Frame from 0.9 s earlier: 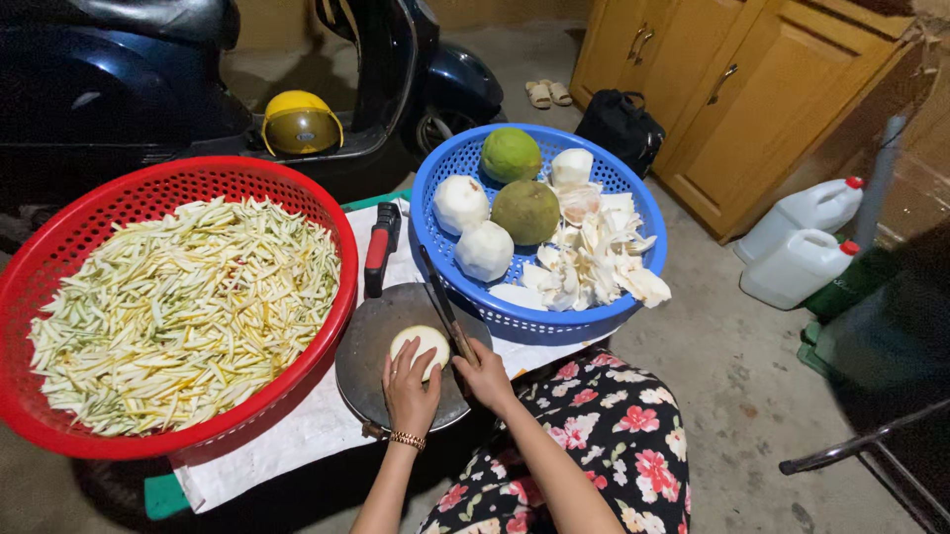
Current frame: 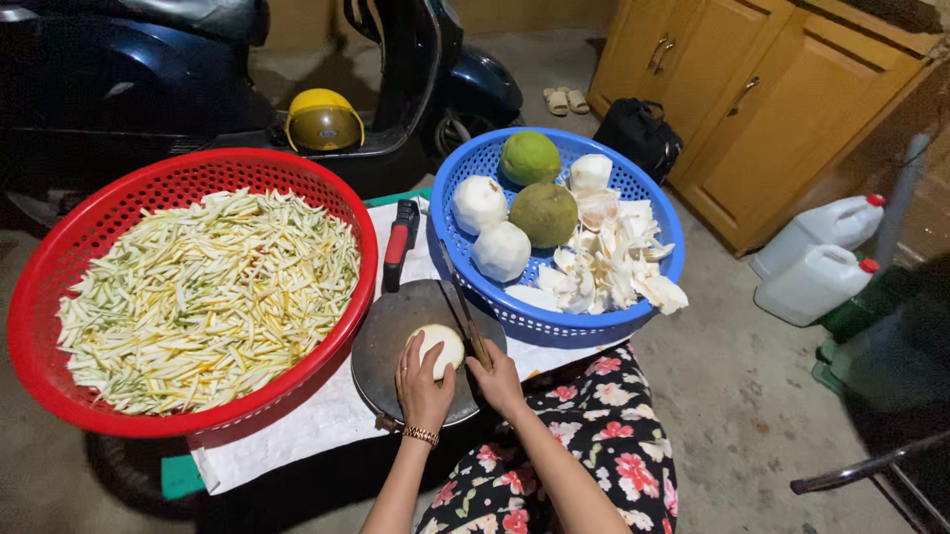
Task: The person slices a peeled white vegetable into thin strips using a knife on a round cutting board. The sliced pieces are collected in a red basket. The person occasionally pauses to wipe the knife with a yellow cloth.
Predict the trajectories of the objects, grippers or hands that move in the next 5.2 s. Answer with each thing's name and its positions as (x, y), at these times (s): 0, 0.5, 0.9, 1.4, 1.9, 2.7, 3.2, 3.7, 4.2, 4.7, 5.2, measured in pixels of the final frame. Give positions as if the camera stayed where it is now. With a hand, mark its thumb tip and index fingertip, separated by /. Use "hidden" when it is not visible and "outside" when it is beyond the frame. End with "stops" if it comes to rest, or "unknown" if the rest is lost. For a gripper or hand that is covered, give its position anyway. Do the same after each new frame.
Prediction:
dark-bladed kitchen knife: (468, 319) (471, 320) (474, 358) (479, 393) (475, 394) (477, 395) (462, 368) (468, 384) (457, 370) (476, 397) (468, 378)
round white pomelo peel piece: (435, 352) (431, 348) (430, 356) (429, 365) stops
left hand: (456, 351)/(445, 326) (452, 354)/(441, 331) (447, 372)/(439, 349) stops
right hand: (459, 349)/(465, 330) (461, 349)/(472, 318) (474, 406)/(476, 391) (516, 441)/(512, 411) (515, 442)/(510, 409) (515, 444)/(511, 412) (498, 408)/(494, 386) (509, 429)/(505, 402) (500, 418)/(491, 387) (517, 447)/(508, 410) (505, 419)/(498, 395)

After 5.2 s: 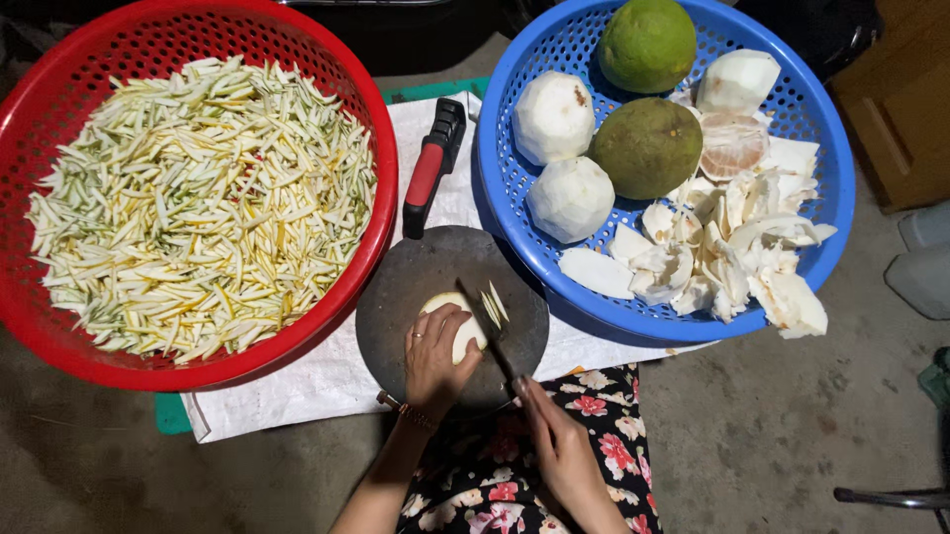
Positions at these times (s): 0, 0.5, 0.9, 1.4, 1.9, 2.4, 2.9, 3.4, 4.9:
dark-bladed kitchen knife: (497, 350) (482, 335) (510, 349) (495, 361) (475, 331) (495, 365) (486, 348) (481, 359) (477, 336)
left hand: (473, 343)/(465, 313) (472, 343)/(466, 315) (451, 339)/(455, 323) (458, 336)/(454, 311) (459, 340)/(456, 314) (458, 338)/(451, 310) (457, 338)/(452, 312) (454, 344)/(449, 314) (463, 345)/(459, 321)
right hand: (533, 412)/(530, 379) (512, 410)/(512, 369) (539, 409)/(539, 381) (533, 426)/(534, 388) (514, 393)/(512, 358) (534, 428)/(533, 387) (524, 403)/(520, 370) (529, 439)/(525, 396) (508, 411)/(507, 372)

